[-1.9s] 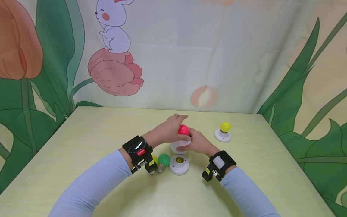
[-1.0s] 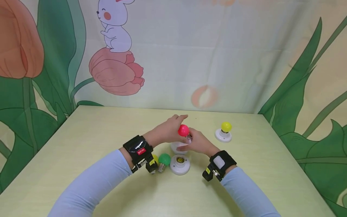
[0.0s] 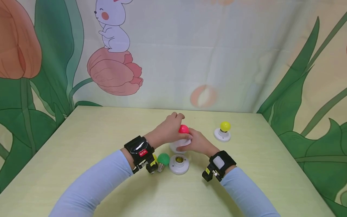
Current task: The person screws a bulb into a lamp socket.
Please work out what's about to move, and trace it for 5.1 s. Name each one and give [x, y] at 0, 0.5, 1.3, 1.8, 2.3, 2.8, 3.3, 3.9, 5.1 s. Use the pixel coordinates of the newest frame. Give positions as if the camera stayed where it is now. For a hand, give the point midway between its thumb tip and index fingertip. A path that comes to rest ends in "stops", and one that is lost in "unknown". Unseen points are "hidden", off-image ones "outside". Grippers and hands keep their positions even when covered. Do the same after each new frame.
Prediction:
red light bulb: [183, 130] [184, 131] [184, 130] [183, 129] [184, 130] [184, 130] [184, 130] [185, 131] [209, 115]
white lamp socket: [182, 142] [182, 142] [182, 141] [181, 141] [182, 141] [182, 142] [182, 141] [183, 141] [205, 121]
left hand: [182, 127] [180, 131] [180, 129] [179, 128] [179, 129] [181, 129] [181, 129] [181, 130] [138, 132]
right hand: [173, 137] [174, 137] [174, 136] [174, 136] [173, 136] [174, 137] [174, 136] [174, 135] [194, 119]

